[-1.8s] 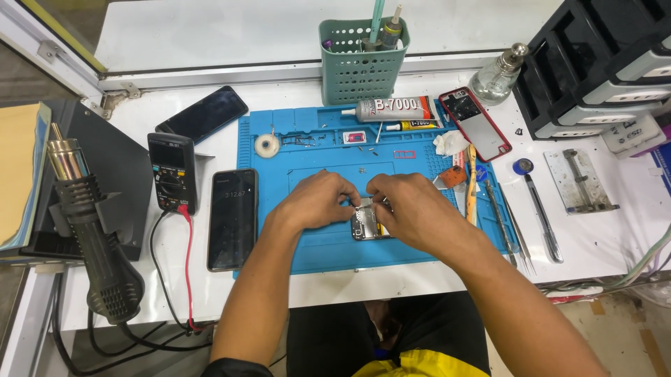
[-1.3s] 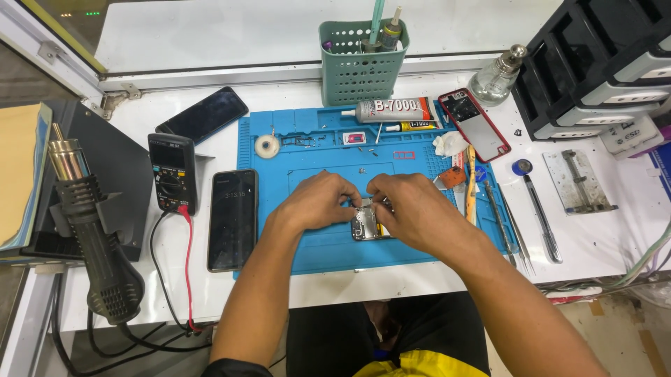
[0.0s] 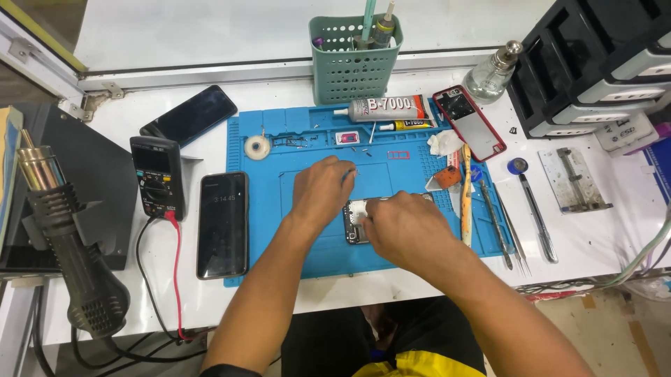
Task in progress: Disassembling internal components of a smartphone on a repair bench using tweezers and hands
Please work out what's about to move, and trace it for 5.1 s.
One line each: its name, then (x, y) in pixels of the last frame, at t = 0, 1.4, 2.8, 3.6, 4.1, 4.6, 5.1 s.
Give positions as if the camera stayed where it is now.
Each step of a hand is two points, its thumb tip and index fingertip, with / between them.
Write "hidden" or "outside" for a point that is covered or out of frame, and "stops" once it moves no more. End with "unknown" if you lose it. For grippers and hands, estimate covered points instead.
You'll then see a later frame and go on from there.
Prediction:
left hand: (350, 174)/(353, 171) (362, 174)/(364, 168) (358, 172)/(360, 169) (357, 172)/(360, 170) (357, 196)/(362, 194) (350, 225)/(353, 225) (345, 226)/(358, 221)

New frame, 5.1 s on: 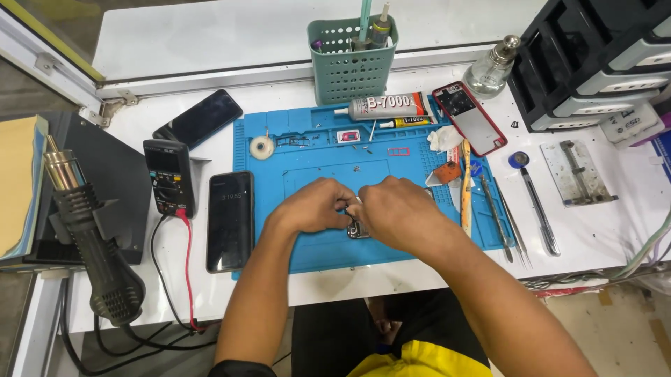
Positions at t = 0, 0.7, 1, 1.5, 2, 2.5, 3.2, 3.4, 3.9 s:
small metal screwdriver: hidden hidden hidden hidden (361, 218) (362, 217) (380, 217) (375, 217) hidden
left hand: (345, 220)/(358, 216) (344, 216)/(361, 216) (344, 212)/(361, 215) (345, 208)/(358, 210) (346, 213)/(361, 214) (345, 218)/(359, 219) (353, 209)/(352, 211) (353, 201)/(353, 205) (344, 172)/(348, 170)
right hand: (366, 209)/(373, 210) (374, 222)/(363, 216) (392, 215)/(383, 211) (380, 215)/(377, 211) (375, 222)/(365, 209) (377, 217)/(368, 210) (383, 221)/(379, 224) (379, 223)/(375, 228) (372, 232)/(377, 241)

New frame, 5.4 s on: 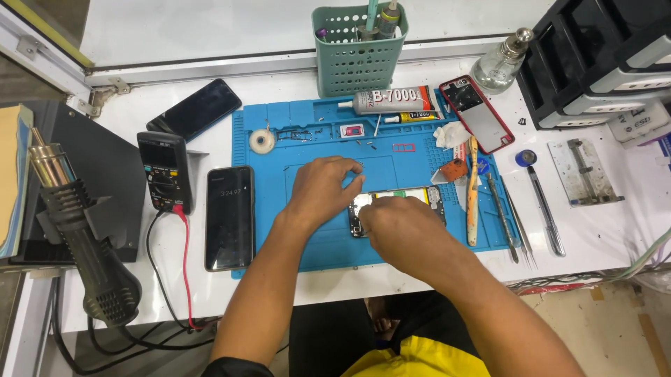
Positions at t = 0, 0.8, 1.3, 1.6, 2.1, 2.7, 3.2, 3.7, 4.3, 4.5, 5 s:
left hand: (358, 176)/(360, 171) (370, 185)/(371, 188) (370, 185)/(372, 189) (375, 187)/(376, 190) (380, 194)/(379, 196) (360, 226)/(369, 232) (354, 228)/(366, 229) (364, 210)/(368, 191) (368, 212)/(369, 195) (369, 214)/(368, 198) (372, 214)/(371, 200)
right hand: (376, 224)/(370, 224) (388, 238)/(384, 230) (386, 240)/(382, 230) (383, 235)/(380, 230) (368, 223)/(373, 223) (376, 221)/(377, 221) (376, 237)/(367, 217) (381, 229)/(382, 231) (385, 225)/(379, 222) (387, 227)/(381, 223) (382, 229)/(382, 231)

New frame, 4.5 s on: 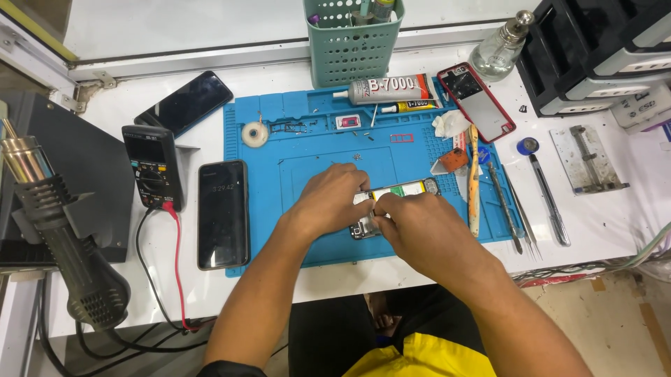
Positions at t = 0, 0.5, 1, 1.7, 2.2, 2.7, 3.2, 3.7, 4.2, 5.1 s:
left hand: (368, 207)/(367, 190) (371, 207)/(369, 193) (358, 210)/(363, 197) (356, 234)/(366, 235) (357, 237)/(368, 236) (355, 232)/(367, 233) (353, 234)/(369, 232) (354, 235)/(366, 233) (348, 206)/(355, 208) (343, 169)/(350, 167)
right hand: (387, 219)/(380, 215) (381, 222)/(381, 223) (384, 234)/(365, 215) (381, 235)/(369, 226) (383, 236)/(379, 226) (389, 235)/(375, 222) (391, 235)/(377, 226) (391, 233)/(380, 227) (389, 233)/(380, 226) (374, 238)/(370, 239)

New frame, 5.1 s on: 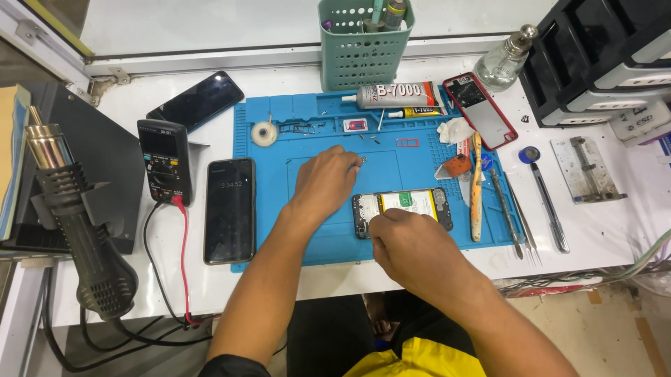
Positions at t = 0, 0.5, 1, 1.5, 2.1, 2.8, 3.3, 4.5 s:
left hand: (349, 170)/(356, 169) (360, 160)/(366, 156) (369, 162)/(371, 151) (367, 162)/(369, 151) (367, 162)/(368, 152) (366, 165)/(369, 154) (368, 166)/(370, 158) (367, 167)/(369, 160)
right hand: (379, 237)/(375, 239) (369, 233)/(374, 231) (374, 220)/(377, 219) (363, 226)/(358, 227) (366, 226)/(354, 226) (373, 230)/(365, 225) (384, 227)/(382, 223) (381, 226)/(376, 225)

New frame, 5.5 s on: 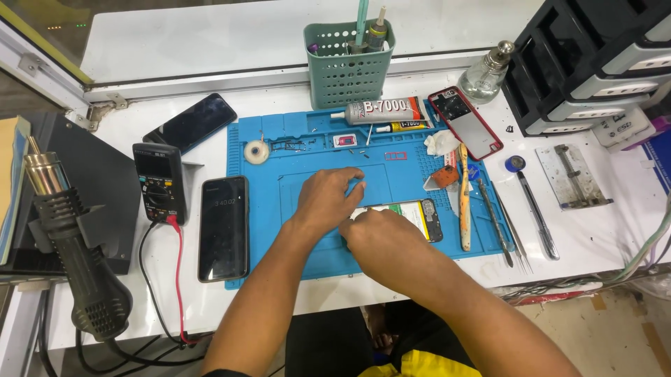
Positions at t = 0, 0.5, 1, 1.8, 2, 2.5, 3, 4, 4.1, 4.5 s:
small metal screwdriver: hidden hidden hidden hidden hidden hidden (359, 230) (372, 233) (373, 230) (370, 226)
left hand: (358, 184)/(361, 178) (357, 183)/(359, 176) (358, 183)/(358, 174) (360, 184)/(361, 175) (359, 183)/(360, 175) (360, 183)/(360, 175) (352, 194)/(360, 192) (346, 243)/(352, 241) (341, 233)/(345, 233) (331, 200)/(343, 200)
right hand: (364, 242)/(358, 238) (373, 236)/(370, 235) (359, 241)/(349, 233) (353, 238)/(364, 232) (363, 246)/(353, 236) (366, 239)/(358, 232) (366, 236)/(360, 228) (376, 236)/(366, 230) (379, 235)/(368, 226) (376, 229)/(368, 219)

